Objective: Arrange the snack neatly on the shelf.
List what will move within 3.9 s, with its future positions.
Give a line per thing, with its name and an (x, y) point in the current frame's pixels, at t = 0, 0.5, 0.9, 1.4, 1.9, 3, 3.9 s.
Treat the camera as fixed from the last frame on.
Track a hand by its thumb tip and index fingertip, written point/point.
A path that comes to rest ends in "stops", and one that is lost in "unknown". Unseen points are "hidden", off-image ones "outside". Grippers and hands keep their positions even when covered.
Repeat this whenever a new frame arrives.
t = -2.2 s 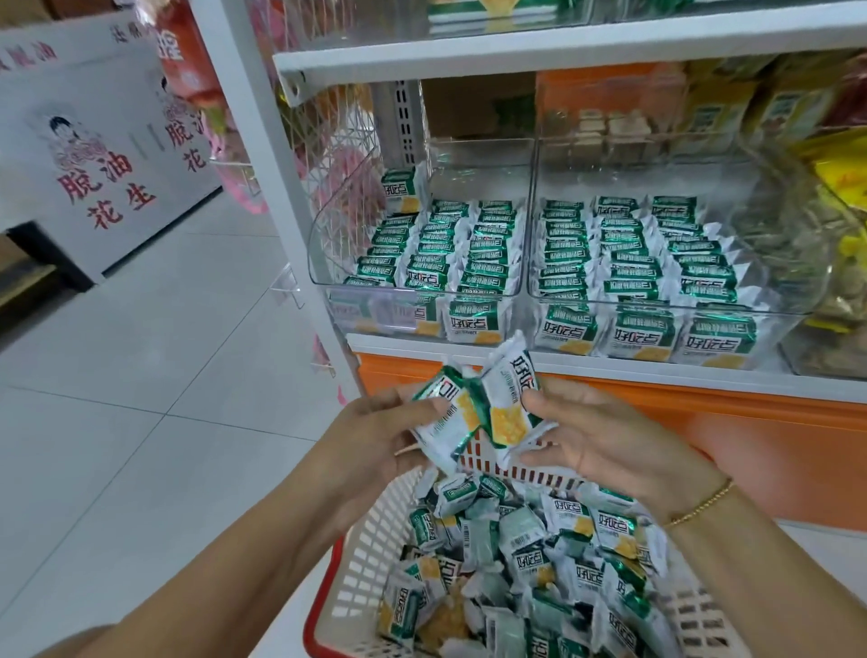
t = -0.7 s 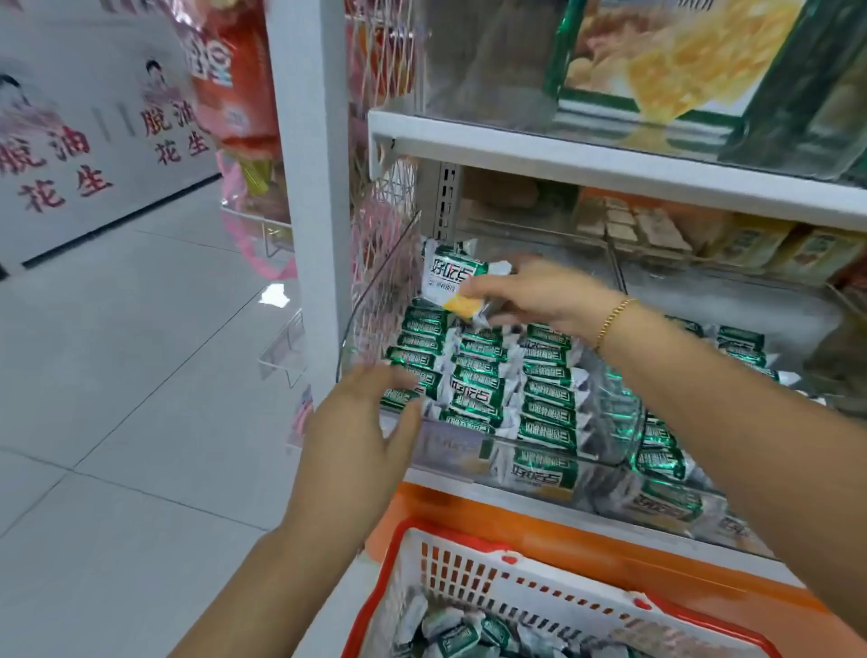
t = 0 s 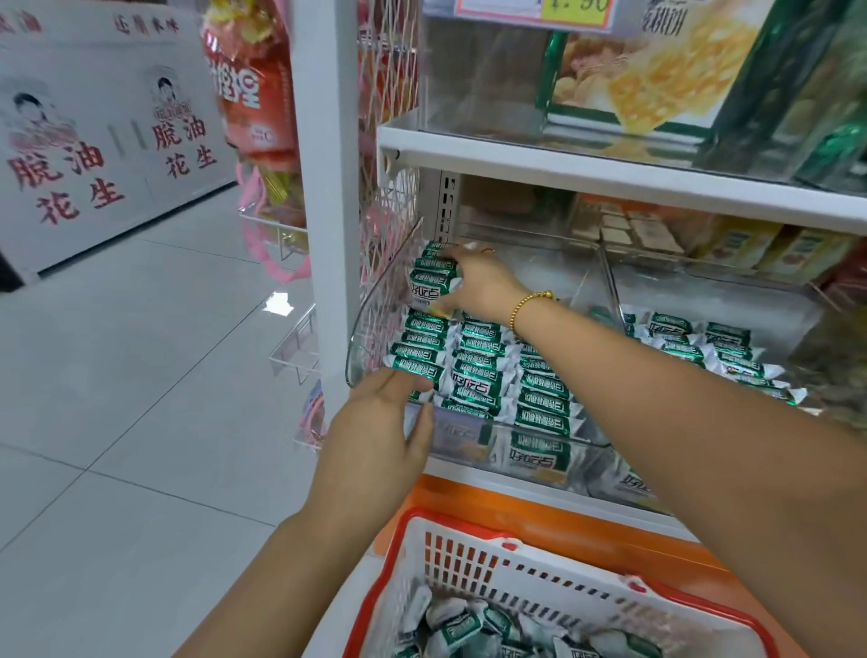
green and white snack packet: hidden outside outside outside (586, 644) (595, 516) (427, 293)
green and white snack packet: hidden hidden hidden outside outside (553, 541) (433, 271)
left hand: (428, 398)/(432, 375) (493, 602)/(472, 629) outside outside outside (592, 539)/(580, 525) (422, 395)/(426, 374)
right hand: (435, 308)/(442, 256) (540, 573)/(569, 590) outside/(594, 654) outside/(583, 631) outside/(582, 618) (627, 572)/(577, 474) (420, 314)/(442, 256)

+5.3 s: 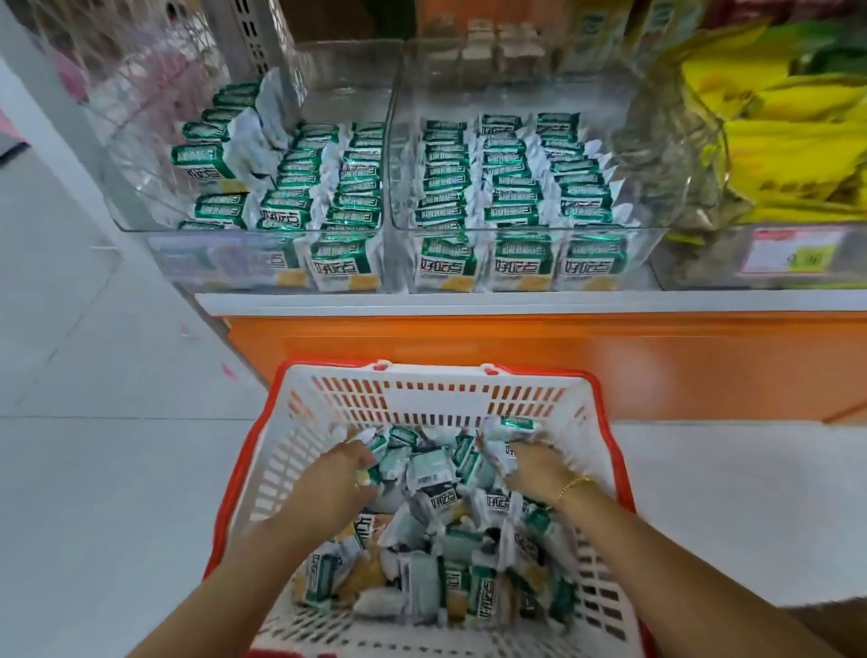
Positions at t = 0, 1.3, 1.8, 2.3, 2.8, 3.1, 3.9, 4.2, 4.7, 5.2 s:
green and white snack packet: (504, 454) (499, 454) (396, 368) (345, 327) (314, 294) (267, 243) (195, 195) (208, 185) (194, 191) (189, 194)
green and white snack packet: hidden (413, 484) (365, 410) (264, 344) (240, 291) (218, 197) (176, 152) (196, 149) (183, 154) (195, 156)
left hand: (377, 480)/(377, 454) (423, 458)/(415, 460) (370, 421)/(384, 406) (295, 371)/(287, 351) (266, 328)/(289, 311) (195, 260)/(259, 256) (136, 209)/(121, 174) (143, 207)/(145, 182) (131, 175)/(152, 184) (377, 461)/(367, 452)
right hand: (509, 477)/(505, 457) (508, 459)/(510, 436) (408, 383)/(401, 384) (360, 345)/(350, 321) (296, 297)/(306, 232) (242, 235)/(231, 155) (161, 192)/(197, 145) (184, 187)/(208, 134) (184, 173)/(206, 126) (438, 472)/(446, 443)

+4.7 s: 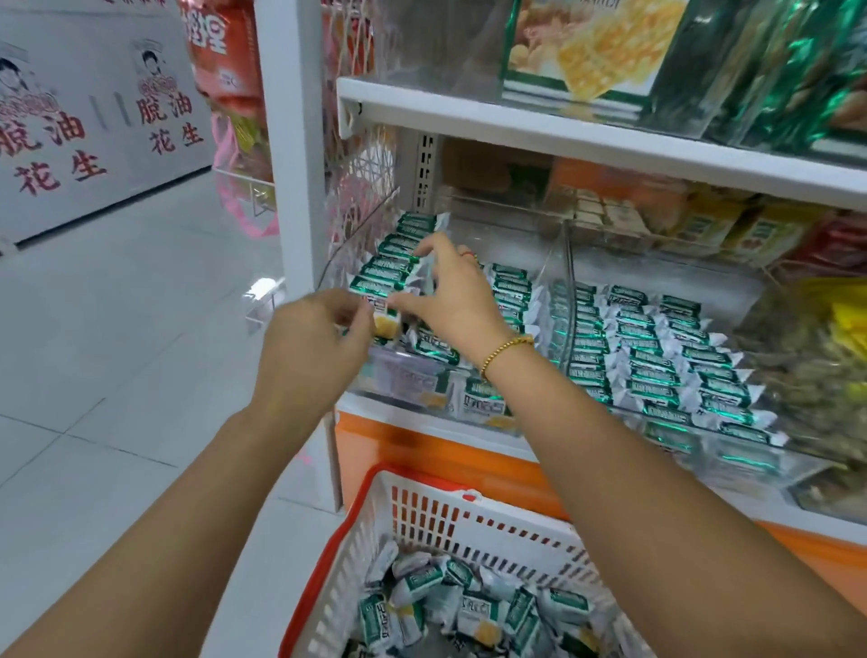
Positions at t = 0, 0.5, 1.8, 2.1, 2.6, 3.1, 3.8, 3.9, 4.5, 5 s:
green and white snack packet: hidden hidden outside outside outside (528, 580) (386, 300) (377, 300) (367, 309) (360, 310)
green and white snack packet: hidden hidden outside outside outside (489, 554) (397, 266) (387, 269) (375, 285) (358, 288)
left hand: (362, 300)/(368, 306) (472, 620)/(457, 601) outside outside outside (582, 621)/(536, 574) (348, 370)/(335, 327) (348, 368)/(337, 323) (347, 361)/(362, 325) (344, 365)/(348, 294)
right hand: (385, 296)/(412, 262) (531, 650)/(534, 609) outside outside outside (552, 614)/(525, 511) (381, 314)/(406, 272) (378, 311)/(400, 277) (376, 318)/(383, 275) (357, 329)/(347, 291)

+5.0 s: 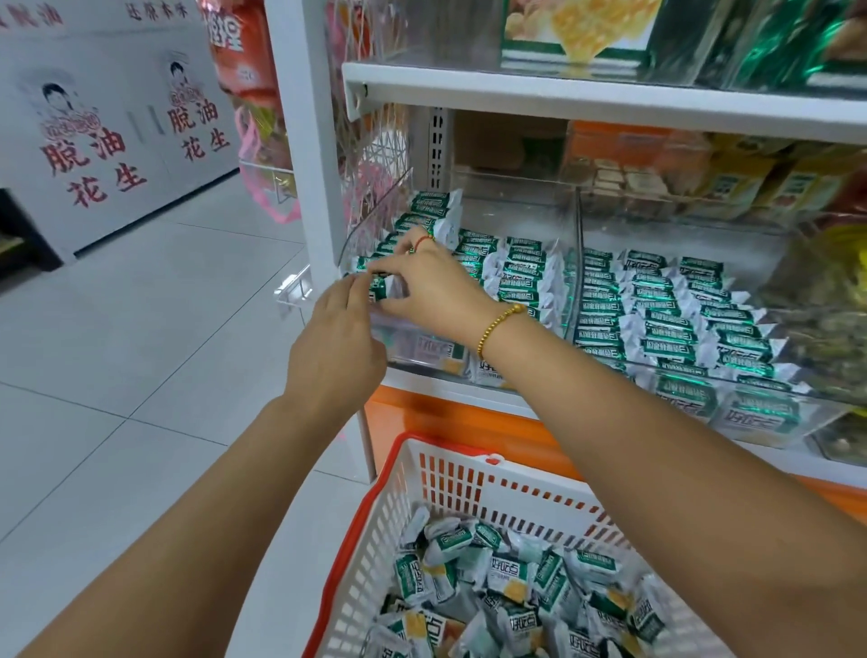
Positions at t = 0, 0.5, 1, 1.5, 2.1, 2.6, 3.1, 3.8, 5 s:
green and white snack packet: hidden (622, 615) (622, 615) (623, 617) (605, 488) (538, 452) (504, 313) (477, 220) (496, 227)
green and white snack packet: hidden hidden outside outside (560, 525) (507, 436) (495, 272) (478, 196) hidden
left hand: (365, 333)/(365, 268) (497, 548)/(475, 555) outside outside (560, 533)/(556, 539) (559, 456)/(531, 430) (536, 312)/(490, 277) (433, 323)/(438, 300) outside/(488, 643)
right hand: (375, 301)/(365, 267) (605, 585)/(611, 577) outside (653, 653)/(636, 641) (634, 497)/(632, 498) (596, 479)/(603, 477) (497, 343)/(492, 297) (473, 239)/(484, 202) (601, 649)/(592, 619)

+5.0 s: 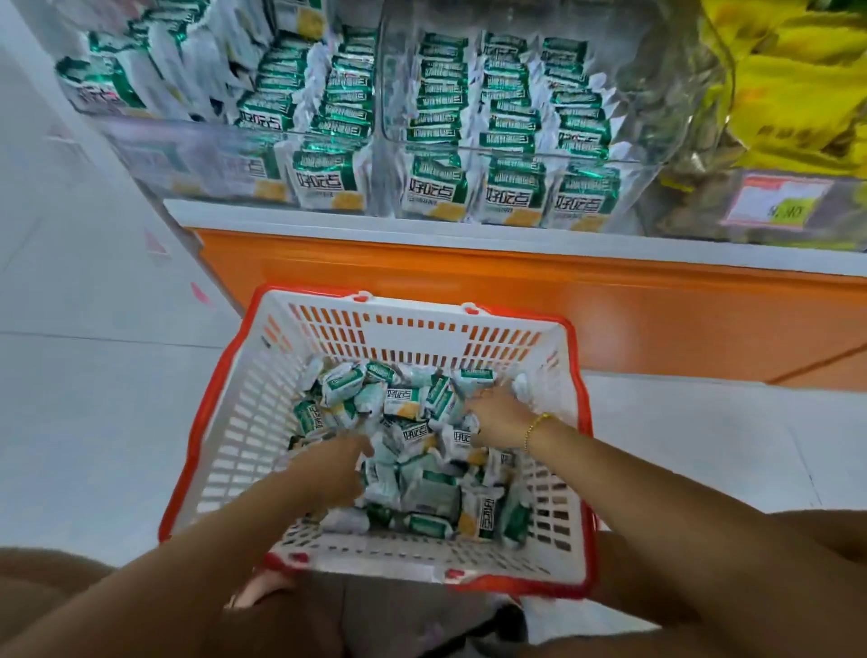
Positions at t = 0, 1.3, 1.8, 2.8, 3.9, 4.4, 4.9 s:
green and white snack packet: hidden (425, 348) (374, 295) outside (285, 25) stops
green and white snack packet: hidden (362, 374) (322, 327) outside outside stops
green and white snack packet: hidden hidden hidden hidden (410, 383) (442, 396) (442, 387)
left hand: (359, 480)/(372, 450) (360, 348)/(355, 360) (341, 321)/(332, 320) (181, 85)/(187, 99) (329, 311)/(301, 320) (369, 417)/(364, 418) (390, 415)/(386, 420)
right hand: (471, 436)/(469, 417) (424, 361)/(427, 330) (388, 293)/(376, 291) outside (343, 232)/(381, 218) (447, 419)/(453, 388) (426, 404)/(442, 398)

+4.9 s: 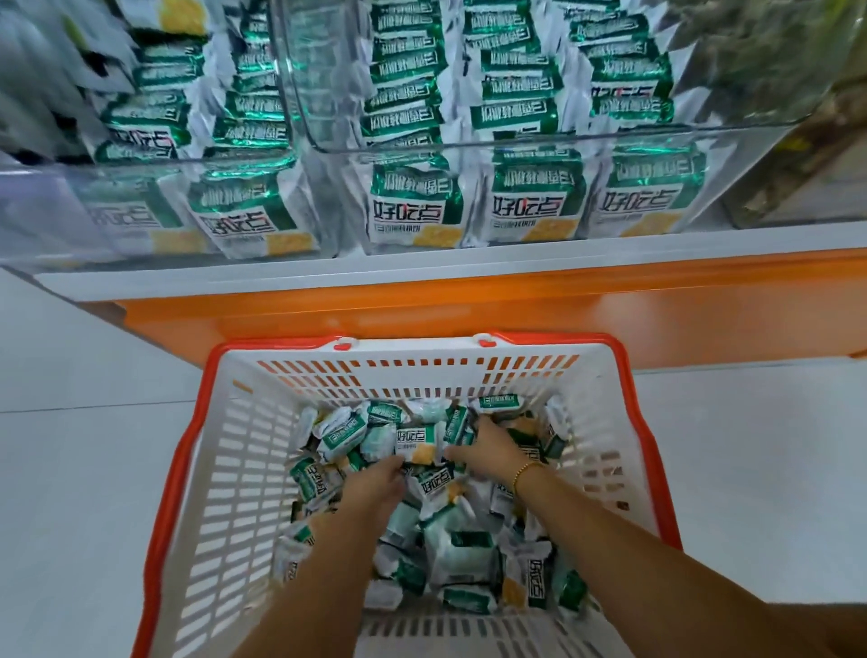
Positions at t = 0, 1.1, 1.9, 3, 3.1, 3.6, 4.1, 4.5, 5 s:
green and white snack packet: (459, 426) (471, 439) (152, 431) (132, 28) (133, 28) (134, 43) stops
green and white snack packet: (416, 444) (395, 441) (84, 484) outside outside outside outside hidden hidden
left hand: (402, 465)/(398, 467) (385, 421)/(377, 438) (101, 470)/(163, 376) outside outside (255, 369)/(193, 414) (369, 529)/(362, 518) (393, 485)/(397, 487) (429, 457)/(417, 473)
right hand: (443, 449)/(461, 434) (470, 432)/(463, 415) (95, 463)/(208, 299) (127, 62)/outside (135, 72)/outside (223, 318)/(272, 298) (465, 501)/(465, 485) (444, 504)/(425, 462) (470, 484)/(455, 459)

